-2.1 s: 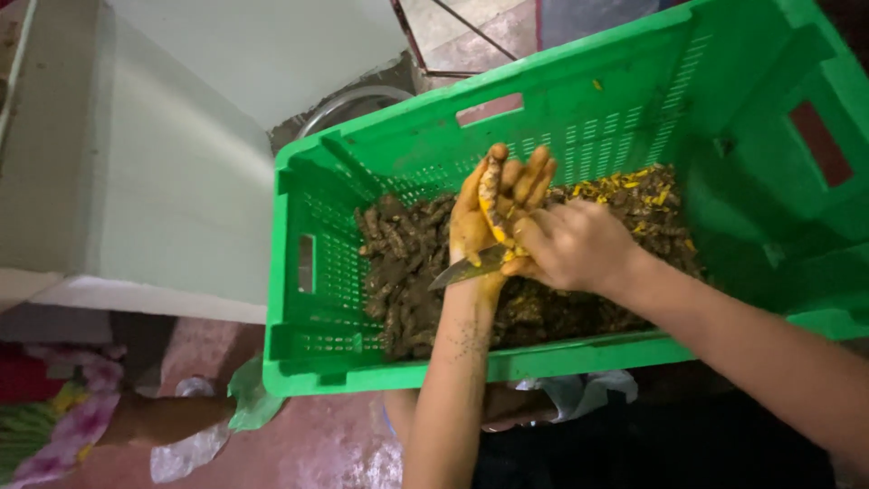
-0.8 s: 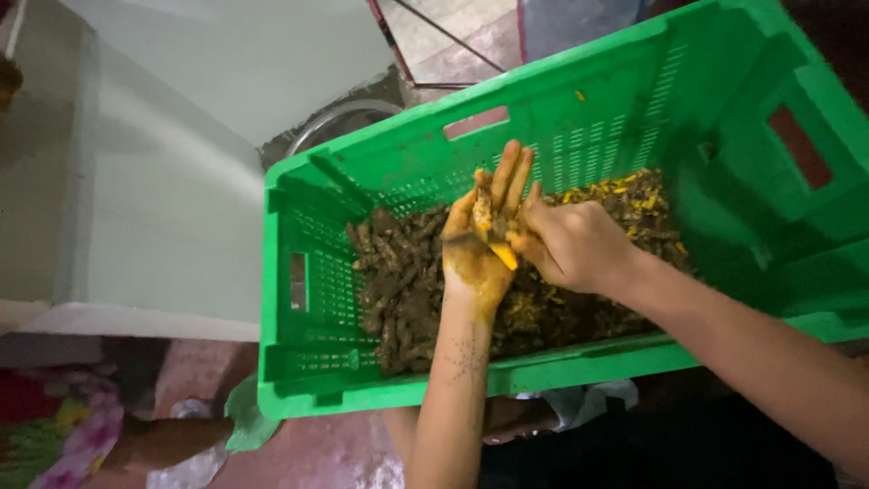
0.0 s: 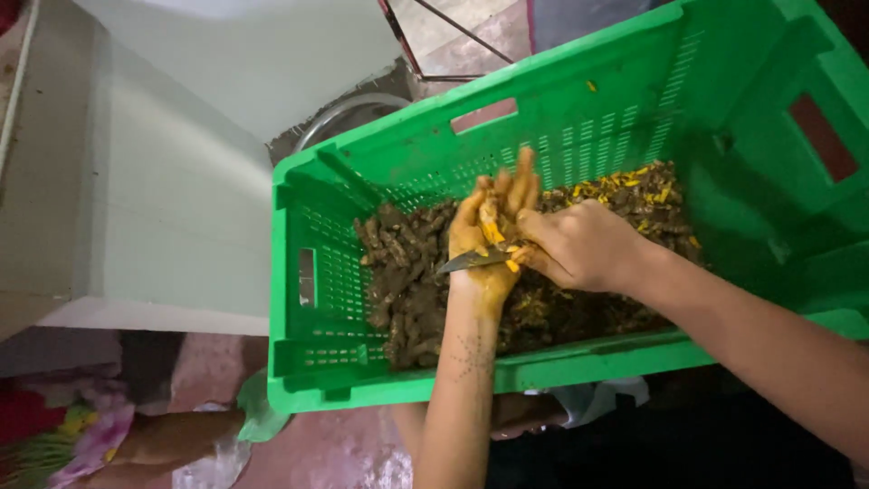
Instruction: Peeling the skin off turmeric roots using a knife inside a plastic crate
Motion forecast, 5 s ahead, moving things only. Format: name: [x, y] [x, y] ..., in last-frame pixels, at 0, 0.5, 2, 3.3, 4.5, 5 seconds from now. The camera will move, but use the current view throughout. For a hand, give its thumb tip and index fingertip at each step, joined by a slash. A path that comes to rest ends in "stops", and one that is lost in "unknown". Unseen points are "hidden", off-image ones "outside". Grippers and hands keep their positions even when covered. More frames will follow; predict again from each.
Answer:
pointed knife with dark handle: [508, 253] [518, 227] [502, 224] [499, 222] [508, 259] [502, 246]
long, partly peeled turmeric root: [494, 232] [482, 235] [482, 225] [483, 228] [475, 225] [475, 221]
left hand: [485, 188]/[487, 178] [463, 184]/[471, 171] [418, 188]/[497, 169] [471, 191]/[475, 173] [464, 187]/[467, 167] [466, 184]/[480, 152]
right hand: [519, 253]/[526, 223] [530, 229]/[545, 209] [507, 234]/[530, 204] [506, 231]/[526, 200] [515, 265]/[525, 244] [508, 232]/[504, 250]

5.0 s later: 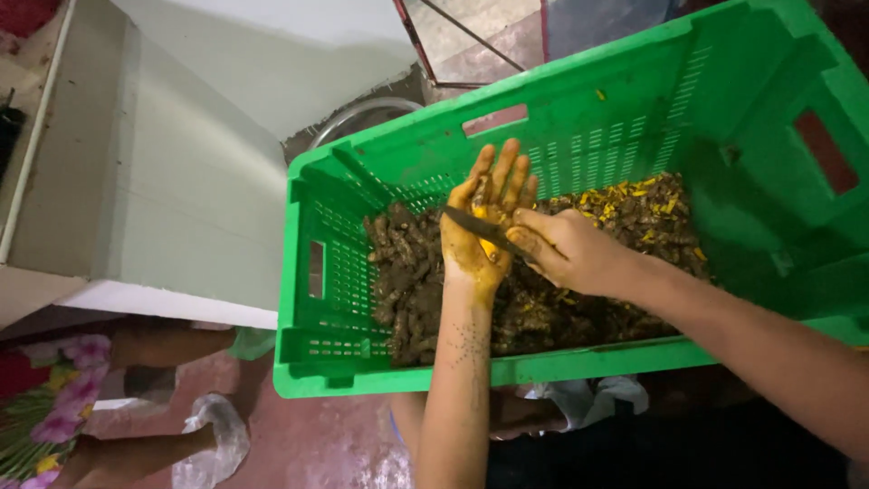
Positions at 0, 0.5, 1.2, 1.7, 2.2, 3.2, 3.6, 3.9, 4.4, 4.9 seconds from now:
pointed knife with dark handle: [508, 242] [505, 250] [526, 214] [543, 189] [549, 208] [554, 203] [565, 193] [570, 185] stops
long, partly peeled turmeric root: [482, 216] [489, 218] [480, 215] [511, 180] [519, 176] [557, 157] [559, 158] [560, 165] stops
left hand: [475, 180]/[490, 149] [491, 187]/[505, 160] [461, 173]/[472, 155] [503, 170]/[502, 143] [515, 161]/[533, 181] [539, 193]/[540, 164] [549, 199]/[543, 173] [546, 199]/[539, 191] [543, 190]/[547, 166] [554, 194]/[550, 176]
right hand: [514, 228]/[510, 246] [507, 252]/[499, 246] [522, 227]/[538, 180] [514, 214]/[536, 211] [527, 227]/[566, 184] [570, 185]/[582, 178] [586, 172]/[588, 173] [597, 170]/[592, 163] [639, 124]/[616, 156] [597, 166]/[595, 159]

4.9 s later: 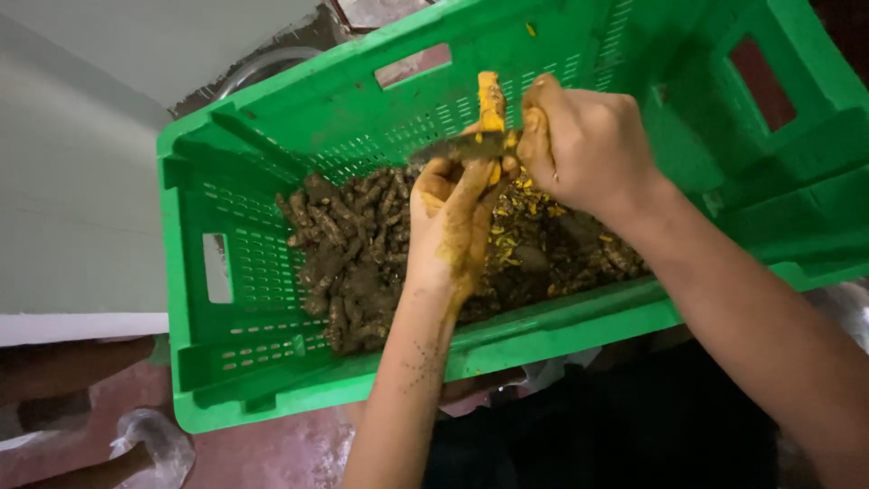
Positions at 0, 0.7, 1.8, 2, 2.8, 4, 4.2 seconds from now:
pointed knife with dark handle: [508, 143] [498, 166] [496, 159] [489, 151] [492, 145] [475, 147] [479, 146]
long, partly peeled turmeric root: [492, 122] [485, 137] [479, 136] [474, 132] [462, 133] [464, 142] [468, 139]
left hand: [488, 157]/[482, 133] [474, 147]/[480, 140] [477, 158]/[474, 146] [472, 153]/[466, 136] [461, 157]/[449, 140] [461, 156]/[452, 128] [469, 156]/[461, 137]
right hand: [536, 117]/[533, 108] [520, 138]/[518, 126] [515, 138]/[519, 118] [514, 124]/[519, 110] [515, 119]/[518, 103] [495, 129]/[497, 107] [499, 128]/[498, 125]

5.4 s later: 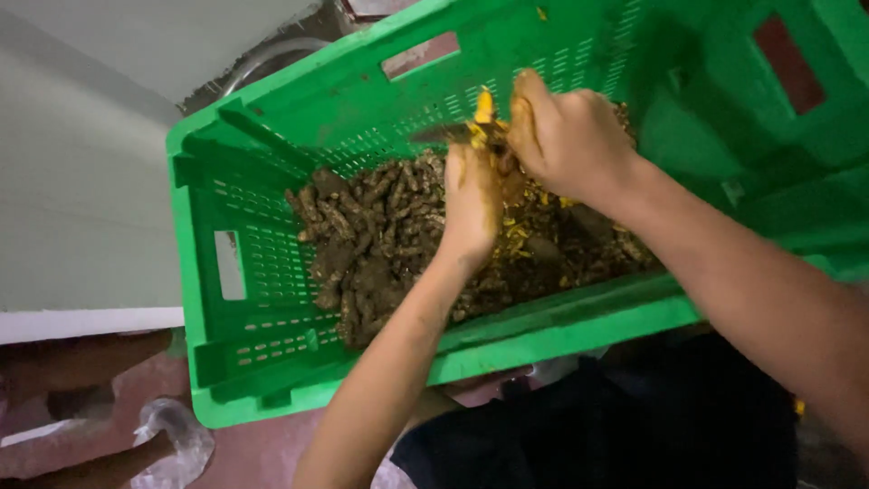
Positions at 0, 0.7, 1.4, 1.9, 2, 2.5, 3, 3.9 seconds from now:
pointed knife with dark handle: [497, 133] [498, 156] [531, 62] [506, 137] [505, 148] [531, 91] [515, 142] [526, 124]
long, partly peeled turmeric root: [482, 130] [475, 128] [480, 128] [481, 134] [482, 132] [508, 133] [501, 132] [501, 122]
left hand: [475, 141]/[484, 158] [465, 140]/[492, 131] [462, 147]/[492, 167] [481, 140]/[496, 192] [491, 160]/[488, 162] [508, 143]/[529, 170] [522, 159]/[508, 198] [504, 138]/[537, 153]
right hand: [514, 111]/[515, 87] [520, 127]/[519, 125] [563, 44]/[550, 64] [516, 116]/[524, 111] [513, 125]/[524, 125] [548, 72]/[560, 75] [534, 116]/[544, 113] [547, 99]/[550, 101]

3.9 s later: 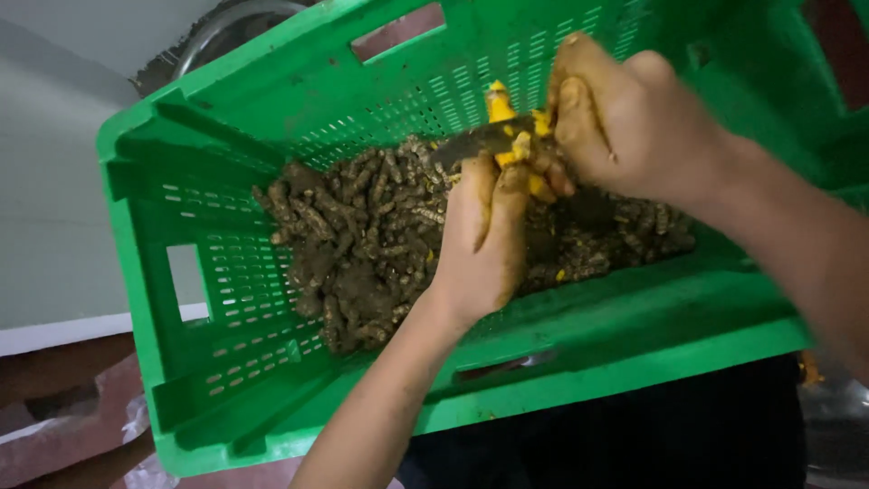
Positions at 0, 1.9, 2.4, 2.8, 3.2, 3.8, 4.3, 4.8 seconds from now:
pointed knife with dark handle: [535, 128] [526, 136] [530, 138] [567, 44] [543, 125] [531, 131] [561, 65] [593, 86]
long, partly peeled turmeric root: [511, 139] [520, 152] [548, 153] [533, 147] [519, 138] [507, 130] [465, 130] [471, 143]
left hand: [515, 160]/[555, 177] [537, 174]/[553, 205] [544, 154]/[560, 226] [549, 155]/[557, 216] [523, 146]/[529, 121] [504, 140]/[501, 128] [467, 131]/[463, 116] [459, 116]/[479, 126]
right hand: [562, 97]/[564, 98] [563, 95]/[563, 88] [571, 101]/[573, 87] [603, 15]/[612, 49] [566, 93]/[571, 87] [568, 106]/[571, 89] [582, 39]/[597, 82] [559, 122]/[597, 39]

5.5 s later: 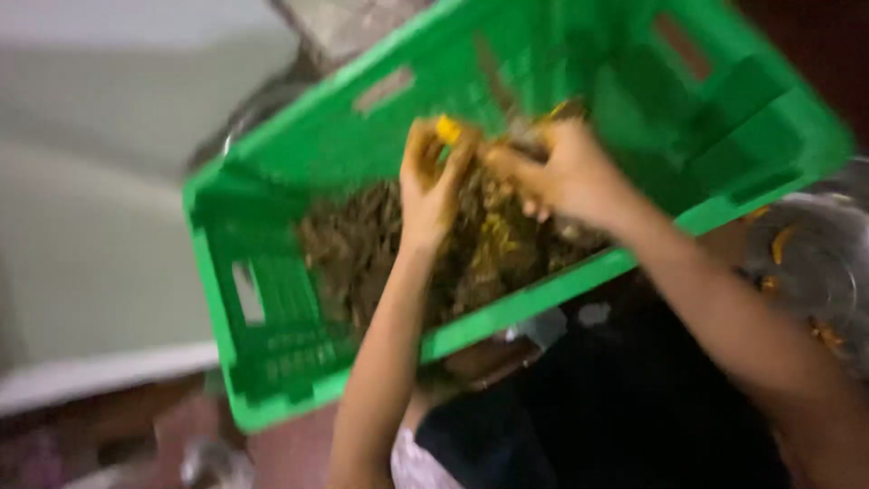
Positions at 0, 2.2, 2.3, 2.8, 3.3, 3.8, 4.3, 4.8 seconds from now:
pointed knife with dark handle: [517, 125] hidden [704, 113] [680, 69] [527, 52] [471, 81] [469, 78] [460, 66]
knobbly brown turmeric root: hidden hidden hidden hidden [459, 132] [431, 104] [431, 106] [424, 98]
left hand: [465, 145]/[449, 135] [387, 250]/[385, 247] [394, 247]/[392, 244] [411, 238]/[410, 232] [455, 132]/[452, 103] [426, 110]/[409, 83] [436, 114]/[417, 90] [433, 101]/[410, 93]

